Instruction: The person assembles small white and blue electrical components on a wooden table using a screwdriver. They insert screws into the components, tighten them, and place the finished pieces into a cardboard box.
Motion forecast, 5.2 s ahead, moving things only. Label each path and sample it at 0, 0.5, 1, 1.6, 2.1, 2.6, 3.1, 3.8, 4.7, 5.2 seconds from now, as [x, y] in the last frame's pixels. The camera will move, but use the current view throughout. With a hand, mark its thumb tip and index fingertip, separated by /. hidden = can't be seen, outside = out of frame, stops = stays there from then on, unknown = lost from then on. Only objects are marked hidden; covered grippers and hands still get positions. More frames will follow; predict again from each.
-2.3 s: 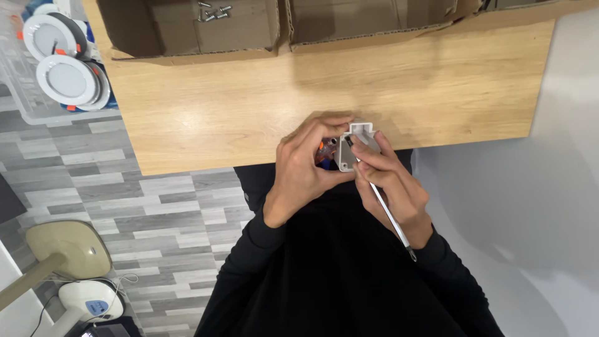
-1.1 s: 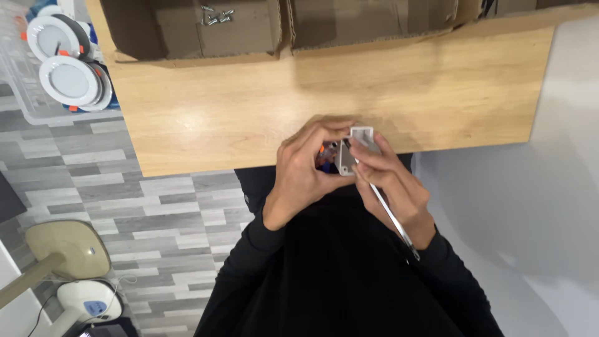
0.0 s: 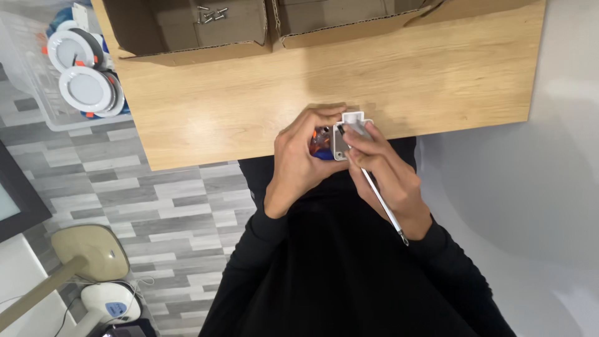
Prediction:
white plastic housing: [352, 137] [350, 130] [363, 181] [356, 206] [332, 189] [308, 164] [306, 68] outside outside outside
metal screwdriver shaft: [373, 186] [382, 197] [467, 206] [460, 245] [439, 267] [442, 223] [471, 115] [482, 104] [490, 122] [468, 173]
orange screwdriver handle: [320, 140] [322, 143] [326, 208] [312, 274] [291, 267] [283, 223] [265, 129] outside [338, 149] [330, 171]
left hand: [364, 153]/[341, 122] [366, 157]/[345, 125] [375, 235]/[353, 199] [374, 307]/[339, 284] [358, 289]/[313, 279] [283, 259]/[299, 177] [338, 183]/[315, 66] unknown
right hand: [346, 153]/[350, 159] [349, 160]/[354, 166] [438, 169]/[443, 174] [427, 226]/[437, 213] [405, 242]/[416, 240] [401, 195]/[408, 193] [434, 91]/[434, 87] [453, 89]/[449, 80] [468, 120]/[448, 101] [426, 176]/[416, 159]

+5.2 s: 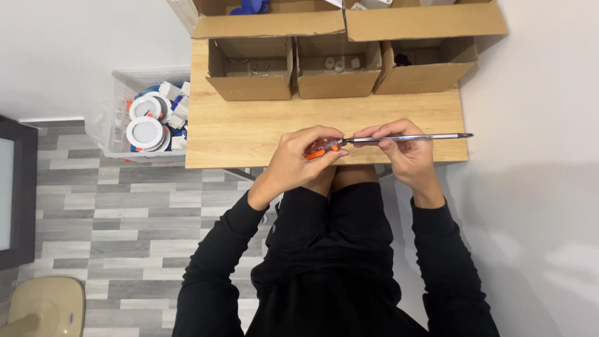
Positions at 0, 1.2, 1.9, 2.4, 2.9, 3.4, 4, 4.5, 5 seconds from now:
metal screwdriver shaft: [407, 138] [386, 139] [349, 130] [352, 130] [357, 127] [361, 116] stops
orange screwdriver handle: [321, 148] [322, 151] [311, 140] [307, 122] stops
white socket with blue lid: hidden hidden [152, 114] [187, 128] [176, 126] [166, 113] [334, 136] stops
left hand: [344, 152]/[344, 136] [338, 156]/[344, 135] [294, 135]/[291, 121] [192, 139]/[185, 120] [187, 133]/[171, 118] [181, 127]/[148, 110] [338, 153]/[337, 128] [336, 140]/[339, 129] [341, 143]/[331, 130]
right hand: [381, 138]/[376, 134] [351, 147]/[353, 145] [368, 133]/[375, 130] [358, 127]/[363, 128] [365, 125]/[367, 125] [369, 117]/[369, 115] [329, 157]/[333, 119] stops

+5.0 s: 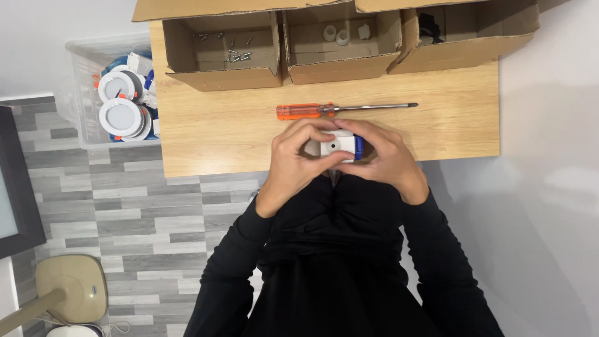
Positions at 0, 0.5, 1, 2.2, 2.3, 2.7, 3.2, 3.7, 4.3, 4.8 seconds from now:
small white threaded cap: [332, 147] hidden hidden hidden hidden [332, 144] [331, 143] [329, 143] [269, 112] [283, 84]
left hand: [348, 154]/[334, 138] [338, 153]/[347, 144] [337, 152]/[354, 147] [337, 152]/[351, 148] [337, 150]/[350, 149] [350, 155]/[346, 135] [337, 149]/[345, 149] [342, 154]/[337, 138] [244, 92]/[290, 109] [281, 83]/[279, 73]

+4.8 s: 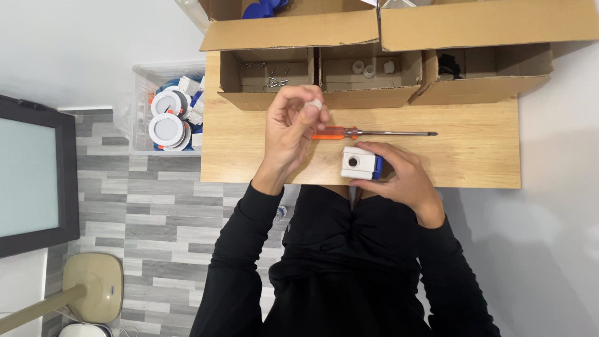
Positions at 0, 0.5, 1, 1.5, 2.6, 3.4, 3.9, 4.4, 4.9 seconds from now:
metal screwdriver shaft: [397, 133] [397, 133] [397, 133] [397, 133] [311, 186] [420, 171] [413, 195] [400, 194] [399, 194]
orange screwdriver handle: [332, 133] [332, 133] [332, 133] [335, 133] [388, 215] [489, 217] [491, 221] [478, 213] [478, 210]
white socket with blue lid: [360, 164] [362, 165] [361, 163] [363, 161] [369, 165] [369, 164] [347, 164] stops
small white threaded cap: [314, 106] [345, 82] [343, 77] [374, 76] stops
left hand: [313, 104]/[313, 96] [354, 92]/[348, 70] [349, 83]/[347, 76] [344, 141]/[351, 126] [376, 218]/[374, 179] [384, 196]/[372, 154] [360, 180]/[359, 156] stops
right hand: [351, 182]/[359, 144] [351, 183]/[360, 145] [351, 185]/[358, 144] [350, 181]/[360, 142] [390, 223]/[385, 203] [500, 228]/[495, 215] [512, 222]/[504, 218] [498, 215]/[492, 211] [491, 203]/[478, 209]

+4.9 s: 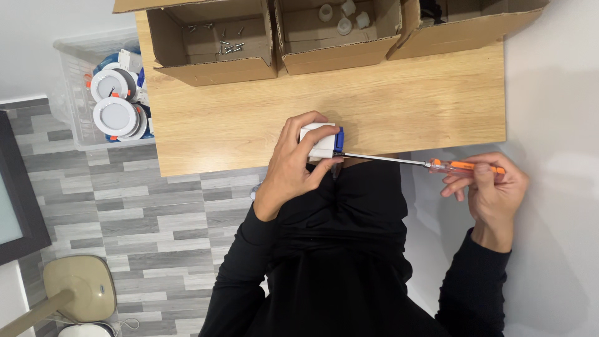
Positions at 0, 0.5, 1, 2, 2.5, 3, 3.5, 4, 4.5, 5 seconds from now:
orange screwdriver handle: [466, 168] [461, 170] [459, 171] [453, 174] [460, 171] [460, 174] [458, 174] [459, 172] [469, 174] [464, 173]
right hand: [479, 160]/[465, 167] [459, 179]/[472, 170] [453, 178]/[464, 160] [462, 159]/[443, 161] [448, 180]/[463, 166] [459, 174]/[462, 166] [461, 166]/[454, 161] [471, 154]/[447, 164] [463, 179]/[469, 169] [461, 175]/[459, 165]

